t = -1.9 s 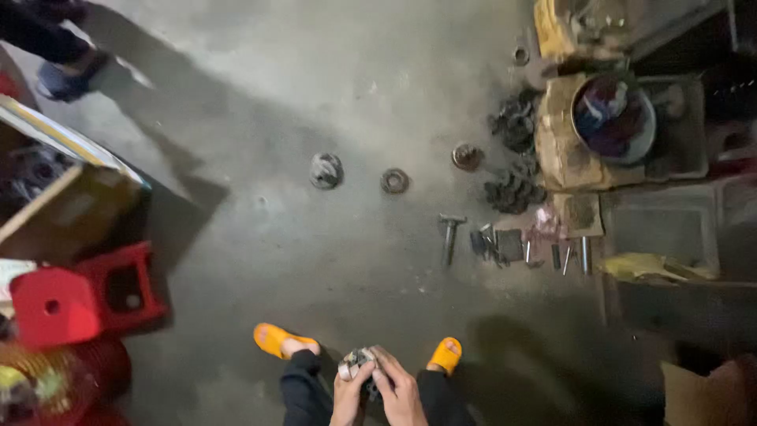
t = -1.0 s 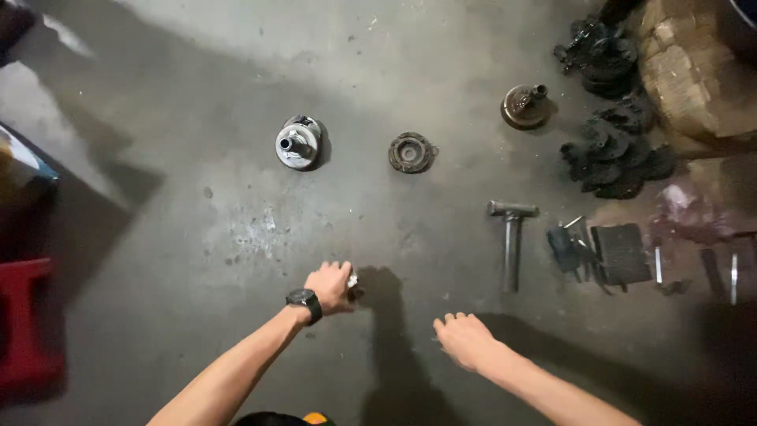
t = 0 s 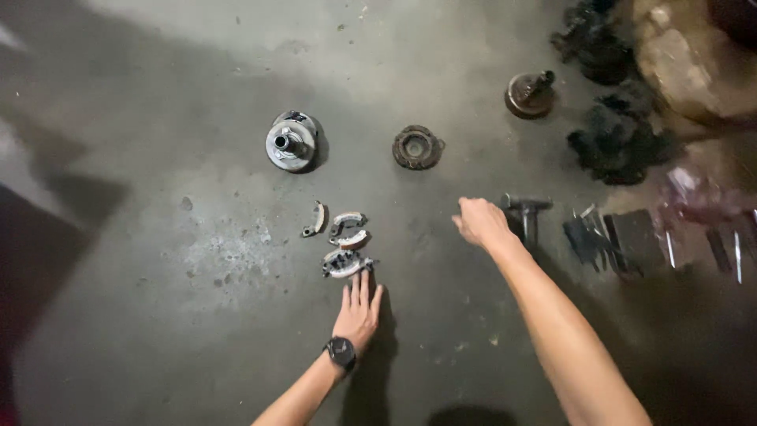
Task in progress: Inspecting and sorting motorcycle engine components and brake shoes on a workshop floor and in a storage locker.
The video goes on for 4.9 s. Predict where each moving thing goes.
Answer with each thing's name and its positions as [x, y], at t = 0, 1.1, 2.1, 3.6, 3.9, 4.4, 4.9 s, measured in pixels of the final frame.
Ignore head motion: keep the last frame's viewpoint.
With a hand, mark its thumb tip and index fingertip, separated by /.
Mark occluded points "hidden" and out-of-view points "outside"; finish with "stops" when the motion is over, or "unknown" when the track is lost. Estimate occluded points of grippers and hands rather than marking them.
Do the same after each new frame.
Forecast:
dark round clutch plate assembly: [416, 148] [440, 285] [444, 283] [443, 299] [442, 298] [443, 298] [445, 290]
pick tool with black wrapped handle: [580, 238] [580, 238] [580, 222] [476, 292] [472, 289] [473, 289] [471, 280]
left hand: [370, 310]/[376, 283] [361, 313]/[375, 285] [424, 369]/[438, 379] [452, 323]/[428, 280] [451, 324]/[428, 280] [452, 323]/[428, 280] [446, 281]/[439, 273]
right hand: [455, 220]/[466, 211] [433, 299]/[435, 242] [548, 235]/[575, 211] [468, 300]/[460, 284] [466, 298]/[456, 282] [467, 296]/[458, 281] [467, 288]/[462, 279]

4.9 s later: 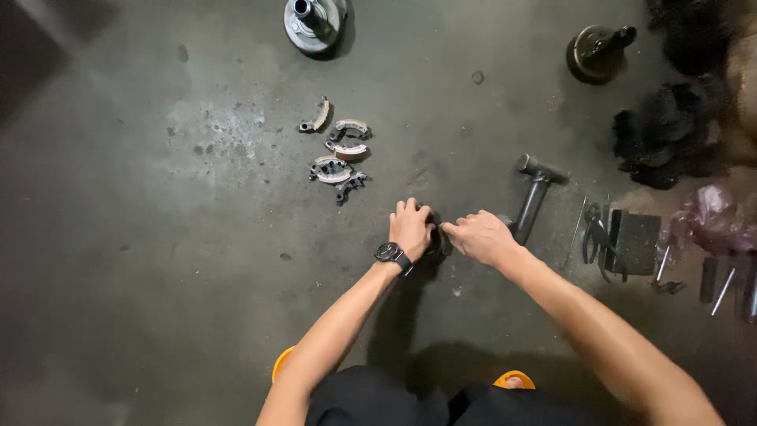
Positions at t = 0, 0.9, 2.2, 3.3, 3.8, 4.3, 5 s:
pick tool with black wrapped handle: [459, 233] [455, 234] [482, 249] [481, 262] [484, 260] [476, 267] [472, 257]
left hand: [433, 227]/[429, 217] [431, 223]/[428, 209] [403, 203]/[408, 189] [433, 273]/[425, 221] [431, 274]/[431, 218] [436, 273]/[423, 224] [438, 271]/[424, 225]
right hand: [451, 239]/[450, 230] [453, 223]/[445, 226] [464, 243]/[469, 230] [459, 252]/[458, 240] [468, 248]/[467, 234] [457, 255]/[457, 242] [454, 250]/[452, 236]

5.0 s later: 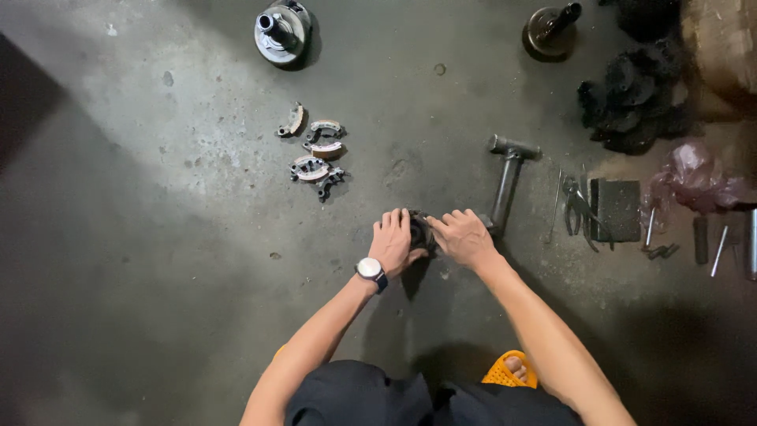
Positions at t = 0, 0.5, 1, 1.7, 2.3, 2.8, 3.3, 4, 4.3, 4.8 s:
pick tool with black wrapped handle: [444, 228] [442, 220] [441, 218] [437, 218] [446, 219] [439, 225] [435, 225] [438, 222] [449, 221] [461, 224]
left hand: [423, 254]/[404, 210] [418, 217]/[414, 208] [416, 217]/[417, 210] [415, 218]/[418, 207] [419, 211]/[421, 204] [413, 214]/[414, 205] [412, 216]/[408, 211] [414, 218]/[411, 211] [411, 217]/[407, 207] [415, 224]/[418, 216]
right hand: [435, 230]/[431, 217] [442, 226]/[431, 216] [445, 228]/[437, 219] [431, 224]/[433, 218] [436, 220]/[439, 213] [436, 228]/[434, 214] [431, 225]/[430, 217] [429, 220]/[427, 227] [442, 210]/[441, 221] [449, 217]/[455, 217]

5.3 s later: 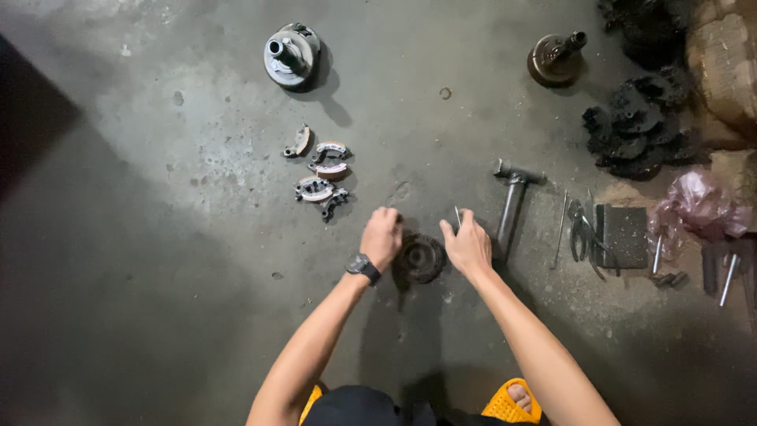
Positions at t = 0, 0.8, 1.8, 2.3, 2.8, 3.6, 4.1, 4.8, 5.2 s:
dark round clutch plate assembly: [420, 258] [420, 258] [415, 252] [406, 253] [404, 253] [407, 254] [401, 268] [384, 291] [408, 260]
steel hammer: [513, 200] [518, 197] [432, 261] [465, 266] [456, 277] [454, 283] [453, 280] [451, 281] [454, 273]
thin metal ring with three tabs: hidden hidden hidden [404, 251] [400, 248] [390, 208] stops
left hand: [398, 226]/[394, 220] [357, 253]/[356, 241] [421, 275]/[402, 221] [402, 257]/[388, 236] [395, 255]/[384, 248] [407, 253]/[378, 220] [387, 286]/[401, 241] [345, 264]/[407, 276] [412, 285]/[401, 232]
right hand: [444, 223]/[462, 214] [509, 211]/[520, 209] [433, 283]/[436, 252] [459, 289]/[467, 261] [453, 298]/[463, 274] [449, 300]/[461, 276] [447, 299]/[459, 273] [447, 301]/[459, 274] [446, 291]/[454, 267]

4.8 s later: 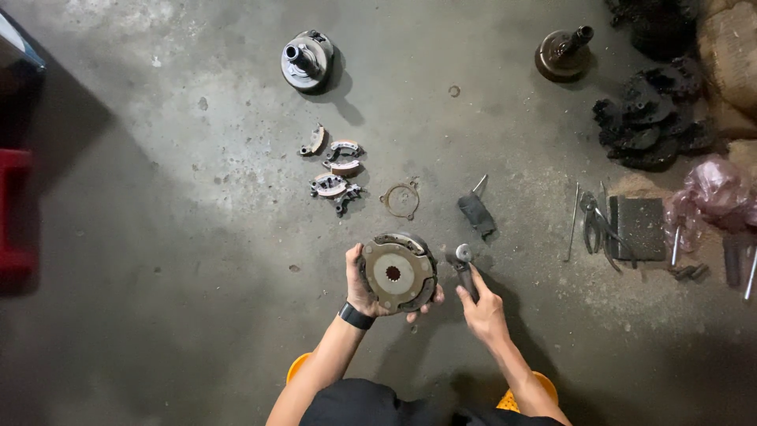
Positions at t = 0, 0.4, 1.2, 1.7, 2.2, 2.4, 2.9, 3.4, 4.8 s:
dark round clutch plate assembly: [396, 272] [420, 250] [425, 242] [425, 249] [431, 245] [434, 238] [431, 235] [434, 237] [446, 245]
steel hammer: [464, 270] [466, 260] [437, 247] [467, 255] [452, 259] [446, 245] [537, 225] [536, 234] [536, 234]
worn black clutch shoe: hidden hidden hidden hidden hidden hidden hidden [415, 243] [422, 268]
left hand: [358, 244]/[418, 254] [424, 274]/[412, 221] [433, 264]/[419, 213] [442, 270]/[406, 225] [431, 276]/[424, 218] [436, 265]/[423, 204] [402, 240]/[393, 224] [423, 249]/[413, 240] [414, 267]/[424, 246]
right hand: [459, 289]/[471, 263] [458, 278]/[466, 255] [440, 266]/[445, 237] [464, 277]/[473, 249] [453, 279]/[461, 249] [448, 266]/[454, 238] [525, 244]/[544, 221] [447, 261]/[448, 253] [465, 260]/[462, 246]

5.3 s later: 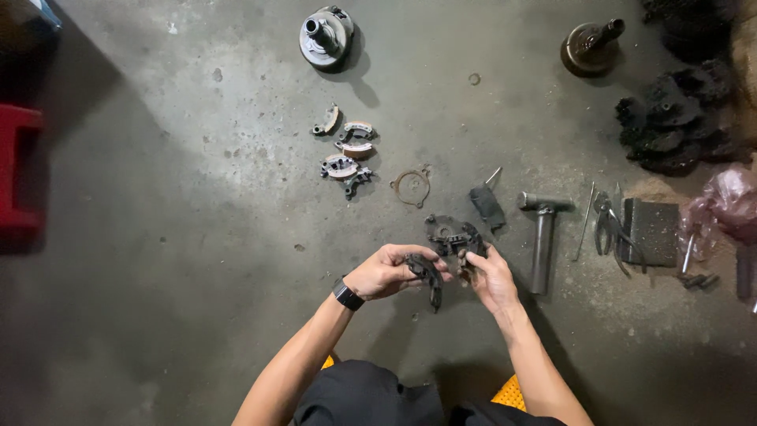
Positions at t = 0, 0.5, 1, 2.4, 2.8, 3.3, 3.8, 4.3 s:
worn black clutch shoe: [427, 276] [398, 251] [374, 232] stops
worn black clutch shoe: hidden hidden [444, 239] [401, 234] [388, 233] [388, 233] [388, 233] hidden
worn black clutch shoe: hidden hidden hidden [470, 256] [451, 255] [456, 239] [443, 242] [407, 234]
left hand: [417, 269]/[435, 254] [403, 237]/[414, 207] [445, 249]/[446, 244] [401, 241]/[395, 228] [438, 270]/[449, 247] [445, 261]/[451, 247] [434, 242]/[447, 239] [407, 239]/[413, 224]
right hand: [470, 254]/[468, 238] [461, 253]/[461, 236] [465, 237]/[466, 231] [456, 263]/[459, 258] [446, 270]/[456, 243] [473, 230]/[472, 231] [465, 237]/[452, 239] [454, 219]/[460, 210]

